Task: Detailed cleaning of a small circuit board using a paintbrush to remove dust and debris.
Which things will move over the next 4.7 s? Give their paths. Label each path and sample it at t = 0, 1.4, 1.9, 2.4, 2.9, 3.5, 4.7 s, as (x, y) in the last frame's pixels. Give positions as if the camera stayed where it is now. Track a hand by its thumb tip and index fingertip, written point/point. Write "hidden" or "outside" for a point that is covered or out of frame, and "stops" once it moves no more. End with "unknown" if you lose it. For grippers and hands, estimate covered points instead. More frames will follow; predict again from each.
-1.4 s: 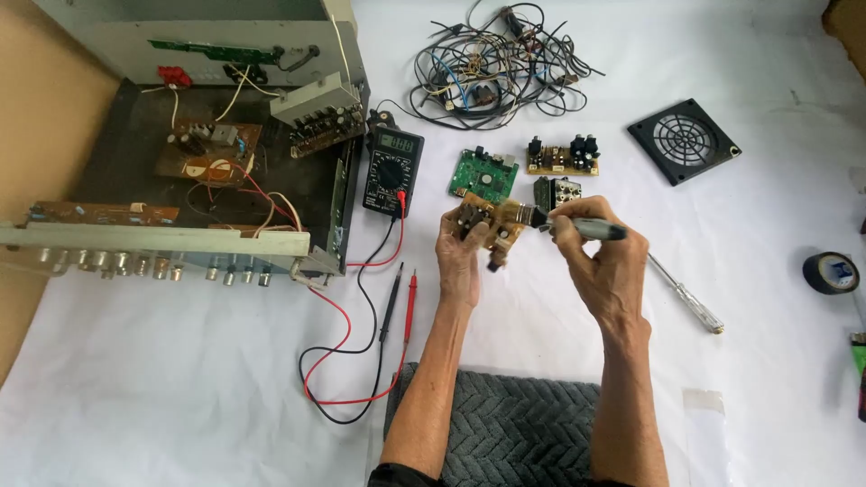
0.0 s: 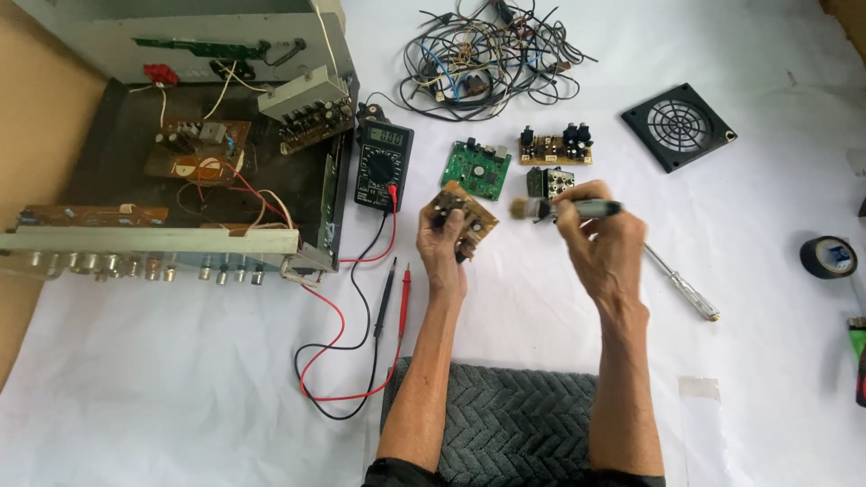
small brown circuit board: (460, 218) (411, 219) (417, 220) (424, 220) (480, 227) (483, 215) (485, 218)
paintbrush with grey handle: (562, 210) (536, 214) (511, 259) (539, 246) (544, 209) (557, 209) (538, 214)
left hand: (458, 205)/(445, 201) (423, 209)/(403, 208) (426, 209)/(407, 207) (431, 207)/(411, 205) (478, 214)/(467, 204) (492, 220)/(472, 201) (505, 223)/(482, 204)
right hand: (560, 204)/(553, 202) (534, 215)/(527, 211) (506, 259)/(499, 257) (531, 248)/(528, 241) (544, 221)/(535, 207) (557, 211)/(548, 207) (536, 213)/(526, 210)

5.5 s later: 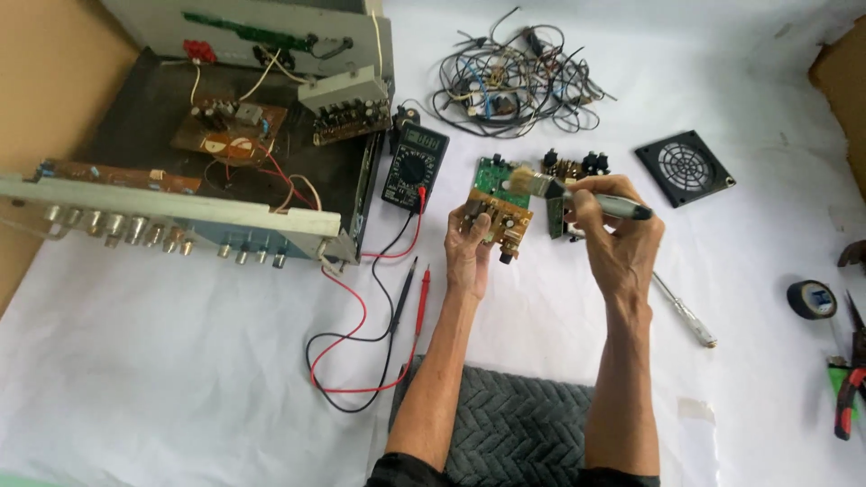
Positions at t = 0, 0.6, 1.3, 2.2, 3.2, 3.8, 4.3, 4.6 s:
small brown circuit board: (497, 221) (501, 222) (498, 218) (510, 209) (515, 214) (517, 209) (507, 206) (509, 209)
paintbrush with grey handle: (576, 196) (599, 207) (586, 217) (566, 220) (590, 206) (628, 199) (613, 199) (593, 208)
left hand: (492, 212)/(477, 204) (488, 211)/(479, 206) (491, 211)/(472, 201) (518, 227)/(498, 200) (526, 237)/(509, 208) (526, 235)/(507, 210) (506, 222)/(494, 197) (497, 221)/(494, 199)
right hand: (575, 190)/(570, 187) (599, 197)/(593, 201) (587, 205)/(583, 212) (566, 215)/(561, 219) (590, 196)/(585, 198) (637, 188)/(623, 193) (624, 190)/(614, 193) (601, 194)/(592, 199)

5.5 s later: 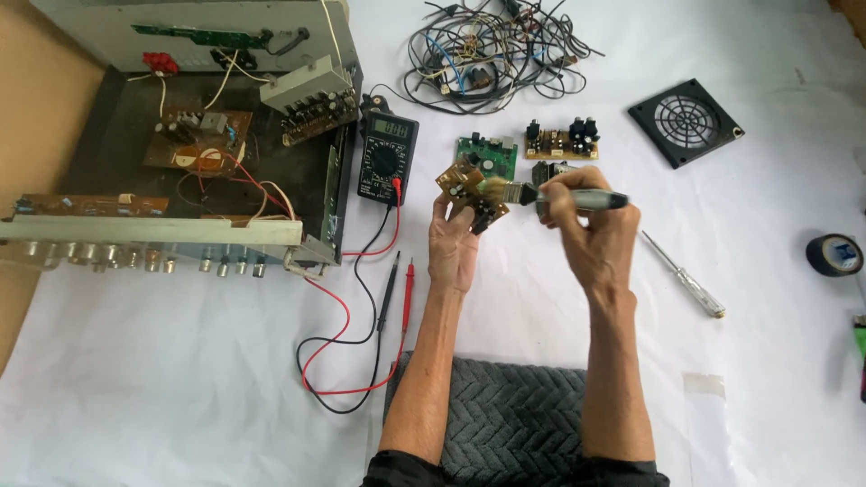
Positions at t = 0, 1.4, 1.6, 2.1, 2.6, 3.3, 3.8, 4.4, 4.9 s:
small brown circuit board: (471, 195) (452, 190) (461, 187) (497, 199) (483, 194) (484, 198) (489, 197) (478, 202) (490, 204)
paintbrush with grey handle: (549, 196) (550, 192) (531, 202) (607, 185) (582, 188) (534, 196) (524, 203) (559, 188) (560, 189)
left hand: (474, 206)/(453, 186) (459, 204)/(437, 194) (477, 206)/(449, 191) (505, 222)/(483, 198) (491, 206)/(470, 191) (500, 210)/(474, 187) (509, 216)/(479, 192) (484, 205)/(471, 189) (492, 207)/(482, 189)
right hand: (551, 185)/(545, 189) (551, 182)/(546, 183) (530, 196)/(528, 197) (614, 173)/(604, 177) (584, 169)/(575, 175) (532, 192)/(526, 190) (522, 193)/(523, 200) (562, 176)/(555, 181) (559, 179)/(553, 182)

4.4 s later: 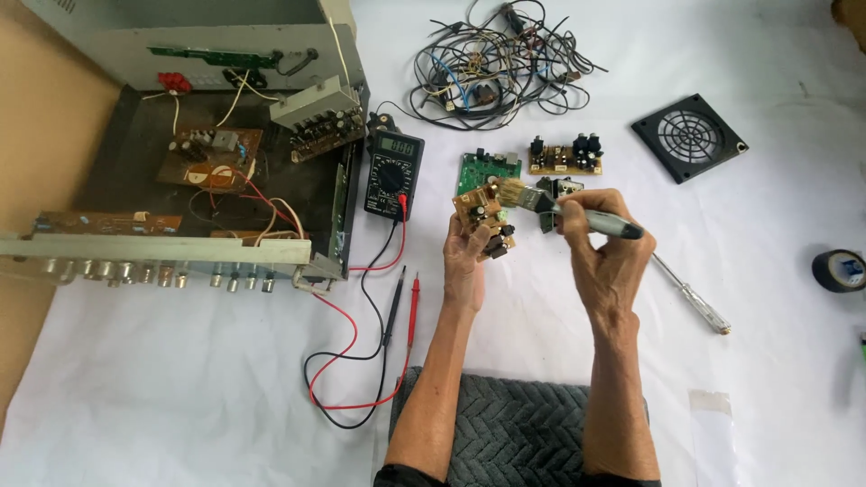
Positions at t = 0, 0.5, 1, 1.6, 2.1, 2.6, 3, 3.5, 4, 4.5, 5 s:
small brown circuit board: (484, 219) (496, 221) (514, 215) (497, 207) (499, 215) (496, 215) (505, 217) (495, 208) stops
paintbrush with grey handle: (564, 211) (566, 212) (550, 212) (558, 210) (550, 215) (551, 214) (564, 213) (593, 203) (578, 207) (600, 205) (601, 205)
left hand: (490, 223)/(478, 207) (499, 225)/(489, 207) (519, 239)/(499, 206) (503, 227)/(489, 200) (514, 227)/(496, 201) (509, 229)/(490, 203) (512, 229)/(493, 213) (493, 224)/(475, 207) (494, 222)/(474, 206) (478, 224)/(472, 205) (492, 231)/(484, 199)
right hand: (568, 199)/(561, 204) (564, 202)/(559, 205) (544, 204)/(541, 206) (557, 206)/(552, 206) (548, 206)/(542, 211) (550, 206)/(547, 209) (561, 205)/(557, 206) (595, 196)/(590, 198) (582, 201)/(574, 198) (606, 194)/(598, 193) (610, 193)/(600, 195)

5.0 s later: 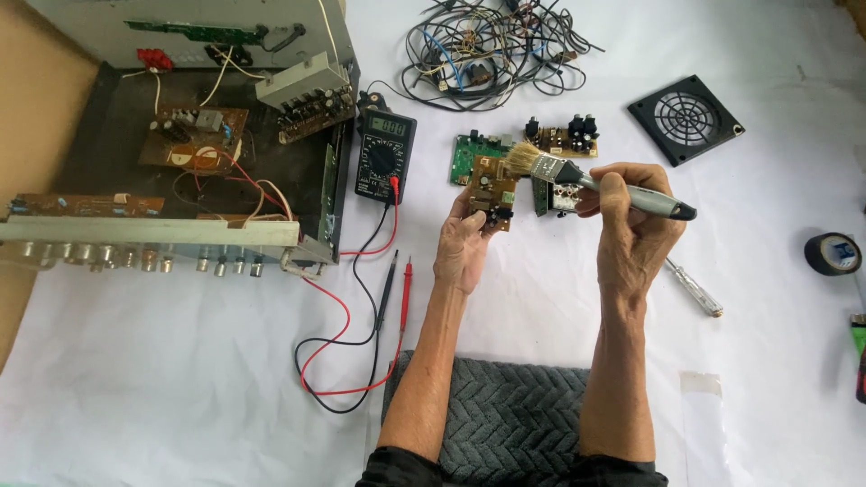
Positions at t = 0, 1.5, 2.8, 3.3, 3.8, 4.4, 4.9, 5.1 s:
small brown circuit board: (492, 191) (478, 192) (494, 198) (490, 195) (479, 193) (470, 189) stops
paintbrush with grey handle: (597, 185) (528, 207) (543, 199) (596, 188) (538, 208) (566, 187) (571, 185) (581, 187)
left hand: (485, 215)/(477, 182) (491, 211)/(461, 194) (504, 218)/(476, 201) (498, 211)/(471, 189) (490, 209)/(461, 192) (480, 205)/(449, 191) (479, 205)/(448, 191) (472, 205)/(451, 182)
right hand: (606, 173)/(596, 175) (527, 206)/(526, 207) (543, 189)/(534, 193) (602, 172)/(593, 179) (537, 203)/(533, 205) (569, 174)/(563, 183) (574, 173)/(568, 177) (583, 172)/(576, 179)

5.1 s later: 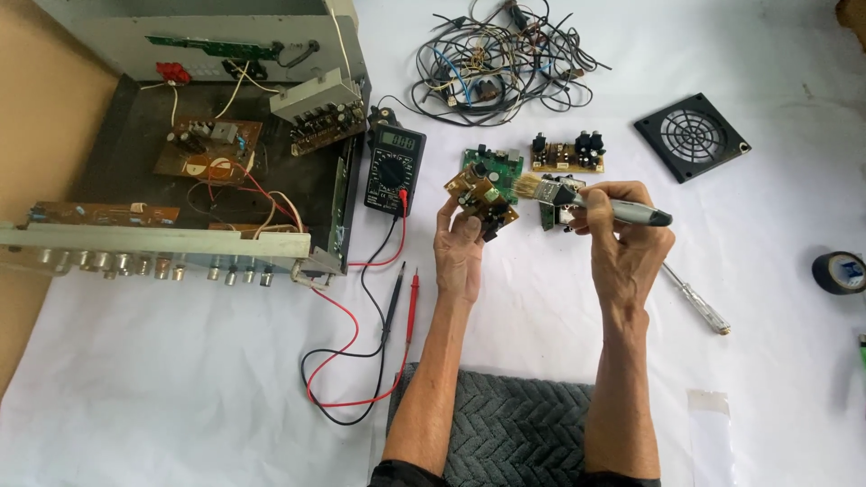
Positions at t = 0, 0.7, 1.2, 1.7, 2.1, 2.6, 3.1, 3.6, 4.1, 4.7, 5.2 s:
small brown circuit board: (480, 200) (489, 213) (504, 225) (497, 219) (498, 215) (498, 215) (495, 216) (497, 219) (505, 223) (503, 218) (501, 215)
paintbrush with grey handle: (589, 203) (574, 205) (577, 208) (608, 206) (582, 206) (558, 211) (554, 208) (553, 205) (559, 205) (565, 208) (544, 219)
left hand: (480, 218)/(459, 194) (486, 225)/(477, 191) (491, 239)/(503, 199) (498, 227)/(482, 199) (504, 221)/(484, 196) (501, 226)/(481, 202) (496, 225)/(480, 200) (502, 225)/(482, 201) (505, 228)/(492, 205) (495, 224)/(491, 201) (490, 221)/(484, 196)
right hand: (591, 188)/(584, 195) (580, 194)/(568, 196) (587, 196)/(577, 202) (617, 195)/(605, 200) (584, 193)/(576, 198) (557, 208)/(553, 205) (551, 209)/(546, 205) (547, 203)/(550, 200) (550, 199)/(555, 198) (562, 203)/(561, 202) (545, 217)/(537, 216)

